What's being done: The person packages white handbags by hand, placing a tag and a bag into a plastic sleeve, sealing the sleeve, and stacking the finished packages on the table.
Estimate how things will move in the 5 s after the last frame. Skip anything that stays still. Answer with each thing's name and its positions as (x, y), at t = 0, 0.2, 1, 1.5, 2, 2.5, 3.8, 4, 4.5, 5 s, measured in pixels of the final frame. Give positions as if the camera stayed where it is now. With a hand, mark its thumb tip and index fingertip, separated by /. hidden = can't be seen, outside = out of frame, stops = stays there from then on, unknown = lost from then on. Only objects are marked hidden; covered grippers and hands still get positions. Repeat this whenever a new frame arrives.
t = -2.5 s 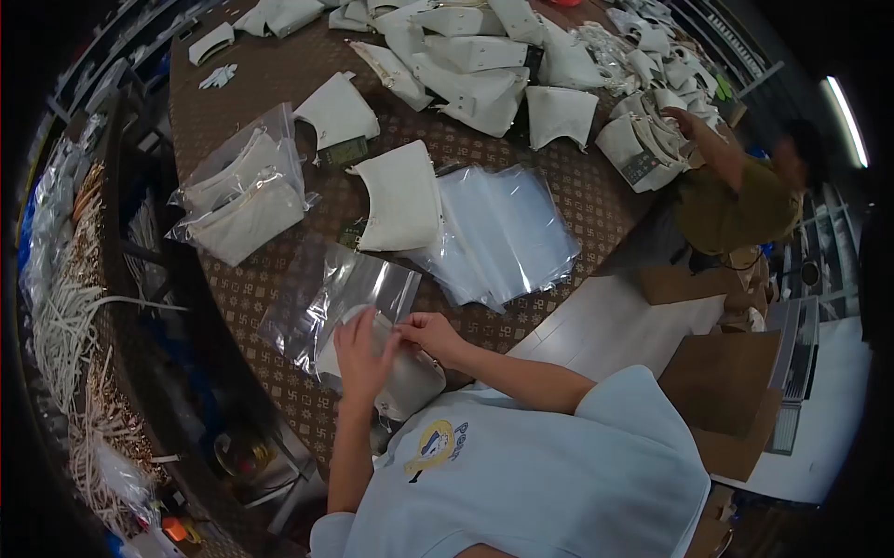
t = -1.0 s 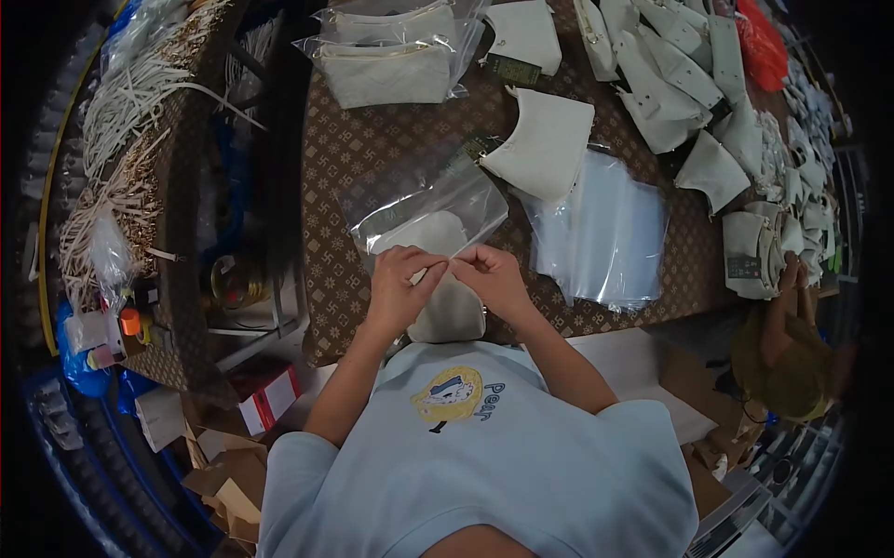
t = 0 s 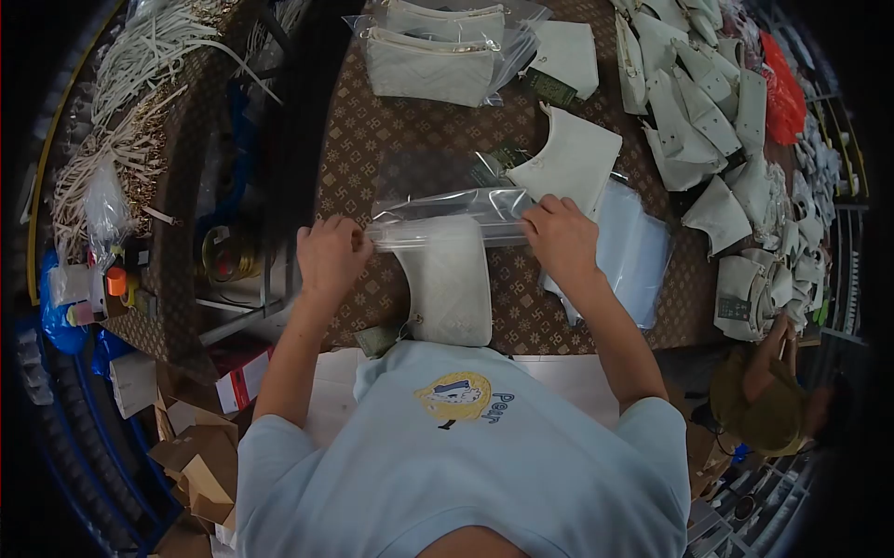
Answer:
white handbag: (450, 279) (450, 279) (450, 279) (450, 279) (450, 279) (446, 262) (443, 226) (444, 212) (448, 207) (457, 217)
clear plastic sleeve: (444, 204) (430, 171) (429, 161) (449, 199) (460, 202) (446, 217) (443, 206) (436, 196) (434, 194) (448, 198)
dark green tag: (379, 338) (379, 338) (379, 338) (379, 336) (379, 334) (380, 332) (442, 269) (463, 246) (484, 241) (469, 241)
left hand: (365, 239)/(365, 237) (368, 195)/(363, 202) (389, 230)/(380, 225) (418, 271)/(415, 257) (406, 272)/(404, 257) (381, 340)/(377, 314) (406, 278)/(412, 271) (451, 287)/(465, 268) (487, 277)/(493, 253) (429, 268)/(426, 243)
right hand: (522, 223)/(525, 217) (510, 184)/(508, 164) (490, 222)/(492, 205) (509, 275)/(513, 270) (510, 278)/(516, 277) (469, 313)/(491, 279) (449, 297)/(438, 312) (475, 279)/(465, 293) (518, 256)/(519, 244) (513, 273)/(515, 266)

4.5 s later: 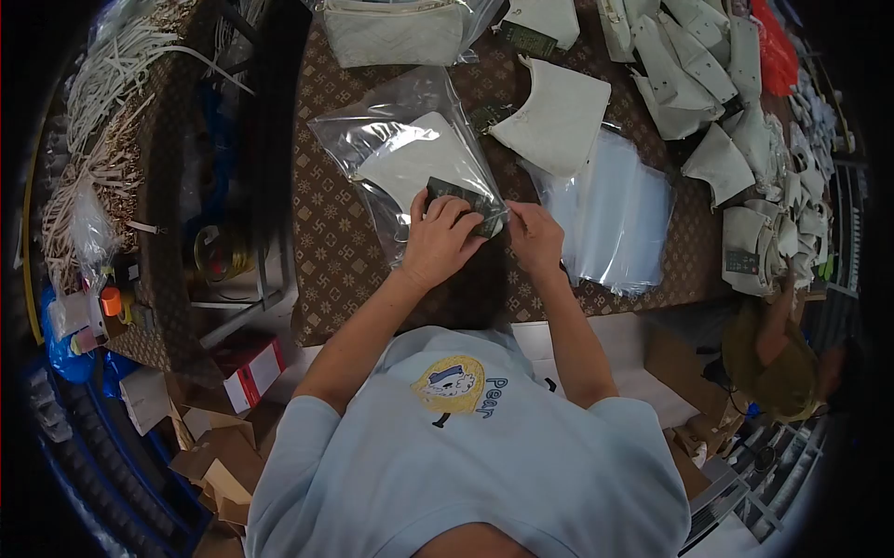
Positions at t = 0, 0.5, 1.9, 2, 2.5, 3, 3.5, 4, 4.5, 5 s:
white handbag: (426, 172) (438, 182) (394, 262) (382, 257) (407, 243) (407, 238) (383, 230) (431, 238) (441, 225) (429, 177)
clear plastic sleeve: (412, 160) (427, 162) (400, 247) (401, 251) (420, 234) (420, 240) (366, 216) (452, 237) (436, 221) (414, 161)
dark green tag: (468, 204) (450, 208) hidden hidden hidden hidden hidden hidden hidden hidden
left hand: (478, 242)/(481, 216) (414, 239)/(408, 213) (362, 293)/(372, 260) (300, 258)/(300, 242) (308, 271)/(309, 265) (293, 268)/(289, 251) (529, 249)/(525, 243) (385, 229)/(383, 224) (302, 233)/(288, 195) (339, 184)/(302, 133)
right hand: (509, 217)/(510, 204) (506, 236)/(507, 228) (510, 317)/(518, 315) (529, 291)/(534, 289) (553, 250)/(555, 224) (547, 242)/(555, 237) (552, 248)/(561, 244) (567, 244)/(576, 243) (563, 252)/(570, 232) (456, 138)/(447, 98)

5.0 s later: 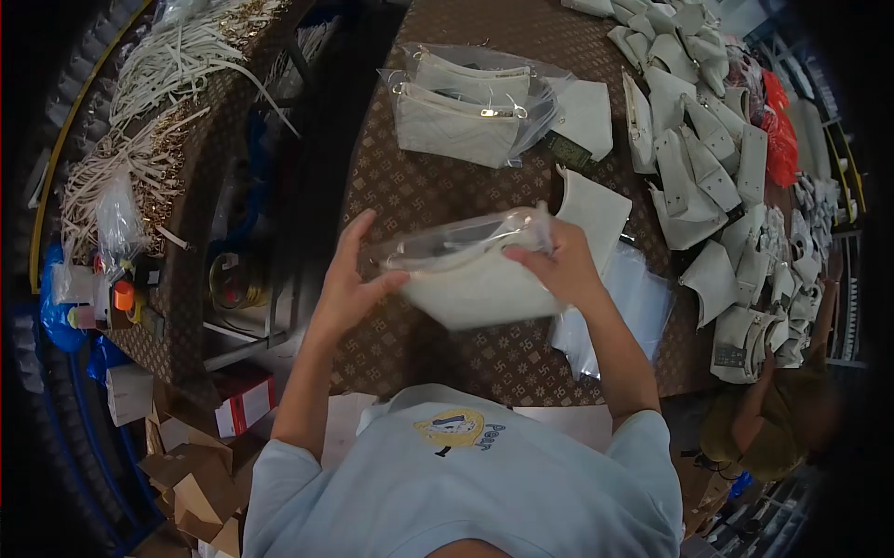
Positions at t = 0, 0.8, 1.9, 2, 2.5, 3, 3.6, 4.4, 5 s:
white handbag: (478, 283) (444, 172) stops
clear plastic sleeve: (468, 268) (449, 163) stops
white handbag: (594, 216) (597, 217) (455, 351) (455, 358) (484, 366) (462, 377) stops
clear plastic sleeve: hidden hidden (570, 305) (570, 305) (517, 292) (472, 352) (484, 357) (466, 322) (489, 293)
left hand: (399, 274)/(371, 217) (446, 242)/(405, 197) (429, 347)/(428, 325) (430, 347)/(429, 326) (468, 345)/(457, 312) (436, 319)/(463, 315) (479, 346)/(476, 351) (422, 271)/(429, 264) (490, 324)/(492, 295)
right hand: (507, 256)/(505, 219) (554, 253)/(555, 221) (475, 369)/(487, 337) (483, 366)/(497, 333) (513, 344)/(523, 340) (482, 353)/(471, 343) (520, 334)/(507, 331) (502, 343)/(489, 347) (498, 358)/(492, 364)

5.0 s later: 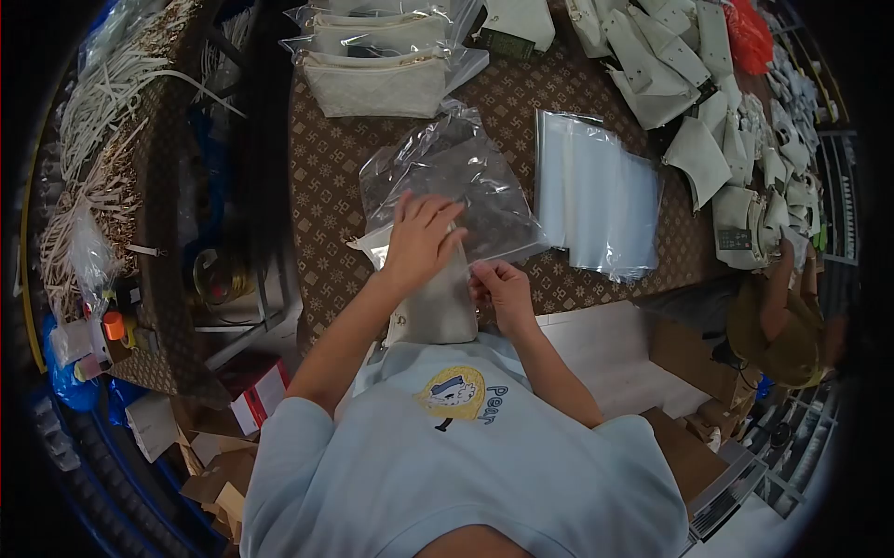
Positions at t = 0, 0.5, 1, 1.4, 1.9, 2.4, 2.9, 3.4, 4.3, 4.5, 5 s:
clear plastic sleeve: (450, 193) (444, 193) (450, 188) (448, 192) (454, 201) (444, 195) (378, 144) (381, 164) (396, 171) (390, 169) (402, 177)
left hand: (459, 227)/(454, 195) (450, 269)/(449, 263) (449, 266)/(457, 254) (455, 265)/(457, 257) (448, 241)/(450, 235) (415, 256)/(418, 250) (300, 209)/(299, 194) (338, 216)/(337, 205) (351, 228)/(347, 226) (356, 226)/(353, 227) (356, 247)/(372, 243)
right hand: (478, 263)/(473, 272) (463, 250)/(465, 265) (466, 260)/(460, 260) (469, 264)/(463, 265) (485, 257)/(484, 260) (502, 237)/(508, 233) (490, 158)/(484, 143) (458, 186)/(451, 186) (476, 213)/(480, 208) (464, 200)/(463, 192) (480, 220)/(480, 216)

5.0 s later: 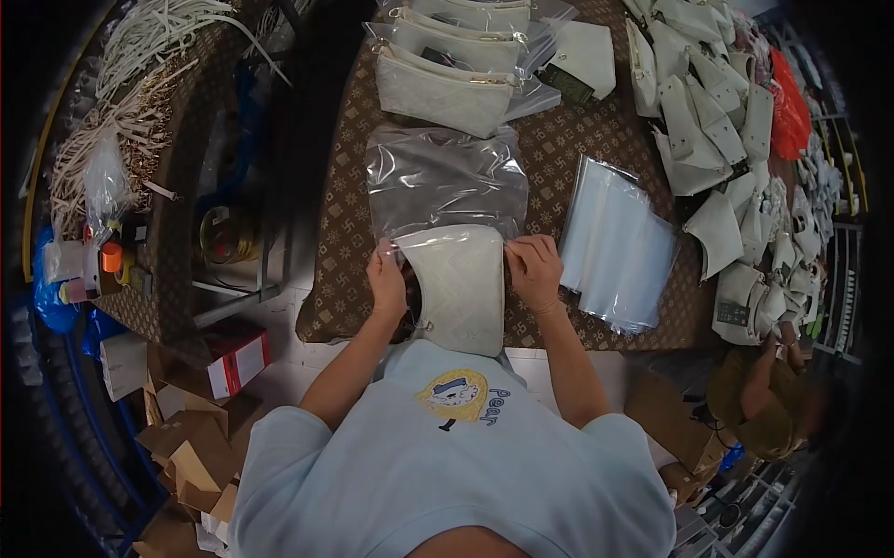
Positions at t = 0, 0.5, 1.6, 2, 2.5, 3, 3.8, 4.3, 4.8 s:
white handbag: (460, 287) (460, 287) (477, 253) (472, 255) (479, 254) (476, 244) (476, 244) (470, 249) (499, 269)
clear plastic sleeve: (447, 188) (468, 213) (478, 209) (473, 210) (477, 207) (472, 207) (474, 202) (470, 204) (478, 273)
dark green tag: hidden hidden hidden hidden hidden (465, 303) (471, 245) (468, 245) hidden
left hand: (383, 244)/(398, 244) (417, 282)/(413, 277) (420, 311)/(420, 275) (387, 287)/(405, 260) (391, 270)/(400, 265) (443, 289)/(447, 287) (444, 275)/(456, 262) (407, 260)/(402, 248) (370, 269)/(354, 304)
right hand: (510, 248)/(512, 244) (529, 286)/(536, 282) (502, 278)/(507, 252) (497, 277)/(505, 251) (504, 279)/(511, 252) (472, 337)/(479, 345) (482, 267)/(467, 270) (520, 284)/(525, 280) (605, 265)/(609, 293)

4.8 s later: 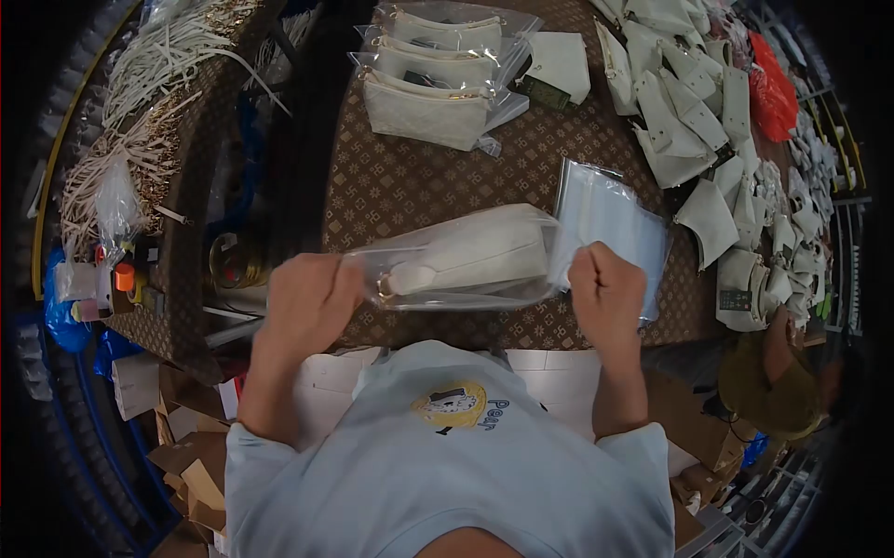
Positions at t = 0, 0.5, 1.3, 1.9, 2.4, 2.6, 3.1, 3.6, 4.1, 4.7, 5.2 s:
white handbag: (472, 255) (429, 276) (428, 261) (448, 280) (439, 296) (435, 300) (437, 302) (436, 292) (423, 296) (428, 295) (424, 279)
clear plastic sleeve: (454, 261) (443, 282) (440, 261) (456, 282) (446, 304) (441, 306) (444, 309) (447, 297) (431, 304) (432, 303) (432, 279)
left hand: (357, 260)/(346, 296) (341, 269)/(328, 292) (335, 290)/(338, 287) (349, 299)/(359, 296) (352, 301)/(355, 291) (351, 303)/(352, 291) (350, 302)/(351, 297) (346, 297)/(348, 292) (338, 292)/(339, 287) (340, 294)/(340, 289) (324, 299)/(320, 291)
right hand: (575, 246)/(584, 273) (551, 301)/(576, 295) (551, 276)/(555, 270) (563, 292)/(566, 264) (542, 330)/(543, 310) (538, 355)/(525, 314) (546, 356)/(533, 339) (545, 330)/(547, 327) (529, 359)/(522, 309) (522, 340)/(527, 331) (537, 283)/(543, 284)

